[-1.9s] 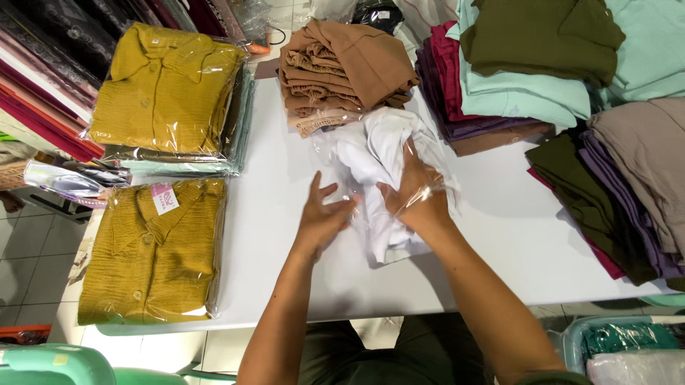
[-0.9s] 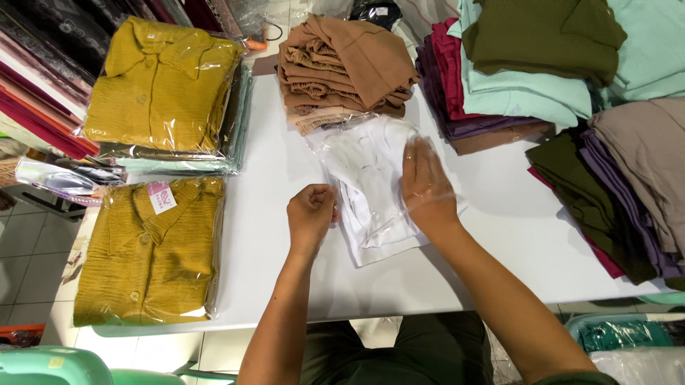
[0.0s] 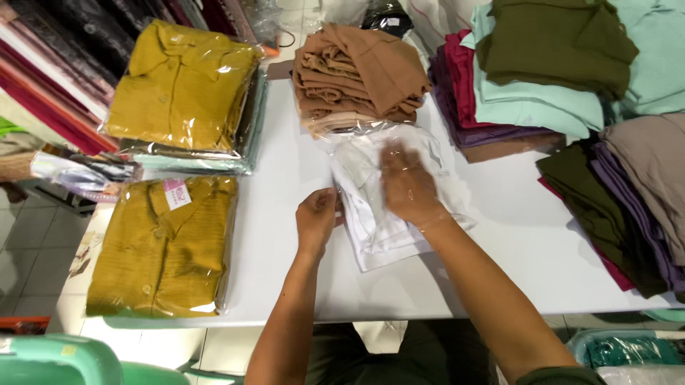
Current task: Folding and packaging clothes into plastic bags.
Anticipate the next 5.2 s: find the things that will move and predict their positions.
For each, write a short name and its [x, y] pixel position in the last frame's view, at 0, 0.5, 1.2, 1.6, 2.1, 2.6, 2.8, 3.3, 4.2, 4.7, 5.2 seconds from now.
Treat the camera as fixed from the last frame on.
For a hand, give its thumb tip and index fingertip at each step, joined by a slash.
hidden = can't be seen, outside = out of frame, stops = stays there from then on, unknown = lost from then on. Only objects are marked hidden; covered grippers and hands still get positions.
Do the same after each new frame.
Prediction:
folded white garment: [394, 196] [396, 191] [399, 191] [395, 193] [394, 194] [391, 195] [393, 193] [391, 196] [367, 203] [368, 206] [373, 203]
clear plastic bag: [396, 189] [397, 187] [400, 187] [397, 189] [397, 190] [394, 189] [396, 188] [394, 193] [367, 198] [370, 201] [375, 198]
left hand: [334, 189]/[336, 191] [333, 192]/[338, 191] [325, 189]/[331, 191] [321, 186]/[328, 190] [336, 190]/[337, 202] [333, 191]/[337, 202] [336, 194]/[340, 205] [350, 199]/[343, 205] [311, 185]/[297, 189] [313, 189]/[305, 191] [319, 194]/[312, 192]
right hand: [378, 186]/[380, 154] [344, 181]/[350, 161] [347, 172]/[352, 157] [338, 185]/[333, 163] [397, 202]/[434, 167] [395, 198]/[404, 168] [367, 242]/[358, 208] [409, 226]/[437, 188] [409, 161]/[409, 160] [404, 156]/[406, 157] [422, 142]/[419, 154]

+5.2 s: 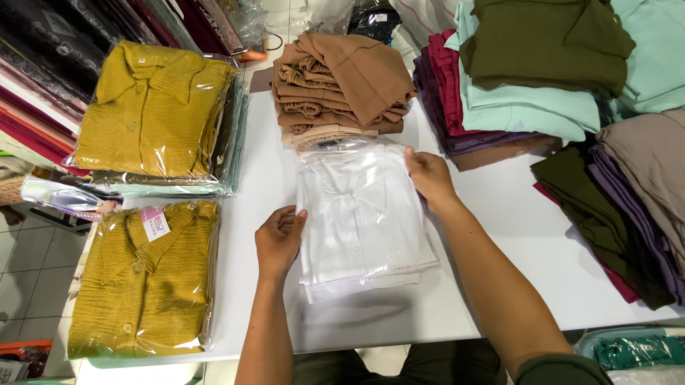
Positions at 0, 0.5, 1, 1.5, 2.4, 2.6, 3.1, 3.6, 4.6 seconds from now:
folded white garment: [359, 219] [361, 220] [362, 218] [362, 220] [361, 225] [359, 226] [359, 226] [359, 226] [355, 242]
clear plastic bag: [361, 213] [363, 214] [365, 213] [364, 215] [361, 222] [362, 225] [360, 222] [357, 223] [358, 230]
left hand: [301, 213]/[295, 211] [305, 213]/[298, 212] [307, 213]/[300, 213] [307, 220]/[301, 226] [312, 236]/[302, 238] [314, 231]/[282, 217] [297, 267]/[290, 260] [316, 288]/[318, 287] [299, 260]/[306, 273]
right hand: [408, 150]/[406, 162] [419, 158]/[411, 157] [402, 153]/[407, 157] [395, 176]/[400, 171] [401, 191]/[409, 178] [413, 171]/[425, 160] [363, 310]/[347, 295] [330, 313]/[339, 280] [318, 268]/[318, 222]

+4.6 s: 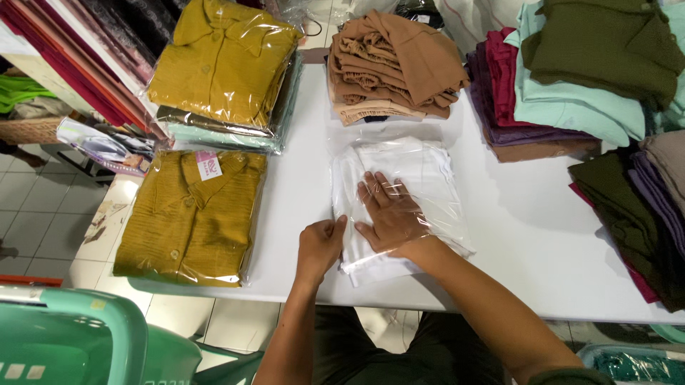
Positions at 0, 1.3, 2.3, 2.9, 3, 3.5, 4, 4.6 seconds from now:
folded white garment: [396, 207] [380, 181] [380, 178] [377, 179] [377, 178] [384, 189] [412, 184] [419, 181]
clear plastic bag: [396, 201] [379, 182] [376, 178] [374, 180] [374, 178] [382, 190] [412, 185] [418, 184]
left hand: [338, 219]/[341, 234] [343, 207]/[332, 210] [420, 237]/[432, 220] [422, 220]/[430, 199] [419, 218]/[428, 193] [435, 228]/[441, 207] [463, 222]/[469, 184] [443, 221]/[457, 184]
right hand: [357, 227]/[361, 186] [343, 191]/[344, 164] [450, 217]/[449, 216] [449, 208]/[448, 200] [450, 206]/[445, 200] [458, 230]/[456, 219] [491, 240]/[489, 230] [484, 243]/[484, 226]

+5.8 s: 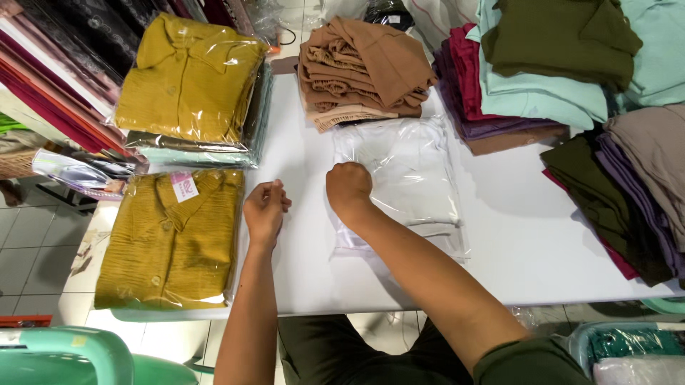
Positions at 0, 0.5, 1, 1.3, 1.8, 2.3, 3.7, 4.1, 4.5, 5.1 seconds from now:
folded white garment: [394, 182] [358, 172] [381, 201] [383, 186] stops
clear plastic bag: [396, 188] [365, 183] [382, 209] [387, 195] [387, 194] stops
left hand: [275, 181]/[282, 188] [274, 181]/[293, 190] [334, 193]/[324, 190] [331, 211]/[320, 213] [330, 256]/[332, 256] [330, 266]/[329, 261] [332, 264]/[330, 260] [328, 261]/[328, 261] [323, 261]/[322, 262] [297, 253]/[295, 256]
right hand: [329, 186]/[343, 185] [378, 134]/[374, 144] [427, 190]/[434, 182] [440, 195]/[457, 177] [445, 200]/[460, 183] [333, 272]/[334, 273] [424, 273]/[423, 275] [481, 266]/[481, 270] [509, 266]/[507, 269] [641, 344]/[629, 337]

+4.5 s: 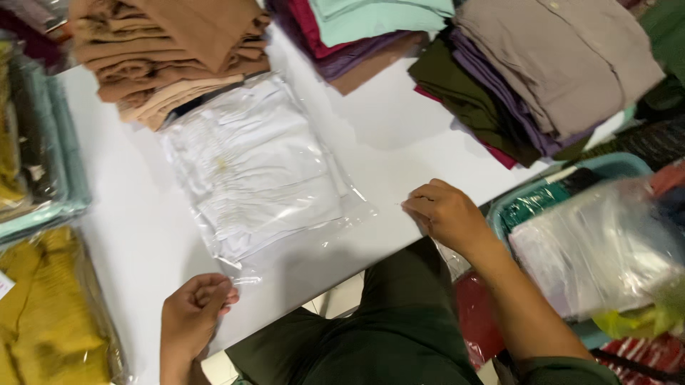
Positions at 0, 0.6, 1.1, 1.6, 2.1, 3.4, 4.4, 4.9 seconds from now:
folded white garment: [255, 171] [255, 171] [255, 171] [255, 171] [255, 171] [267, 169] [257, 172] [234, 193]
clear plastic bag: [260, 176] [260, 176] [260, 176] [260, 176] [266, 173] [268, 169] [261, 174] [234, 193]
left hand: [228, 283]/[229, 283] [206, 278]/[205, 281] [231, 287]/[227, 280] [234, 287]/[238, 285] [231, 288]/[229, 289] [220, 245]/[216, 249] [181, 257]/[188, 250] [121, 215]/[155, 214]
right hand: [413, 206]/[412, 210] [535, 224]/[525, 221] [395, 194]/[389, 189] [363, 210]/[368, 209] [366, 186]/[366, 184] [357, 180]/[366, 181] [264, 227]/[265, 226] [305, 112]/[294, 120]

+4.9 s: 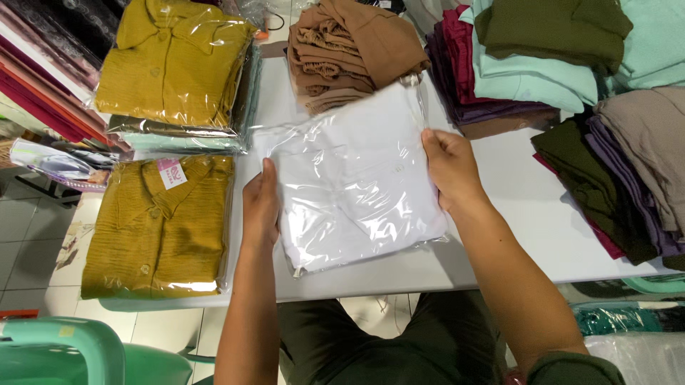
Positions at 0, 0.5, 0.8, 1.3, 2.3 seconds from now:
folded white garment: [351, 180] [355, 200] [355, 200] [357, 187] [356, 202]
clear plastic bag: [351, 180] [355, 200] [355, 200] [357, 187] [356, 202]
left hand: [272, 162]/[288, 172] [335, 166]/[329, 147] [335, 171]/[330, 154] [329, 155]/[321, 126] [312, 215]/[293, 225]
right hand: [431, 138]/[419, 142] [369, 179]/[374, 143] [353, 181]/[358, 149] [359, 166]/[379, 142] [393, 174]/[413, 168]

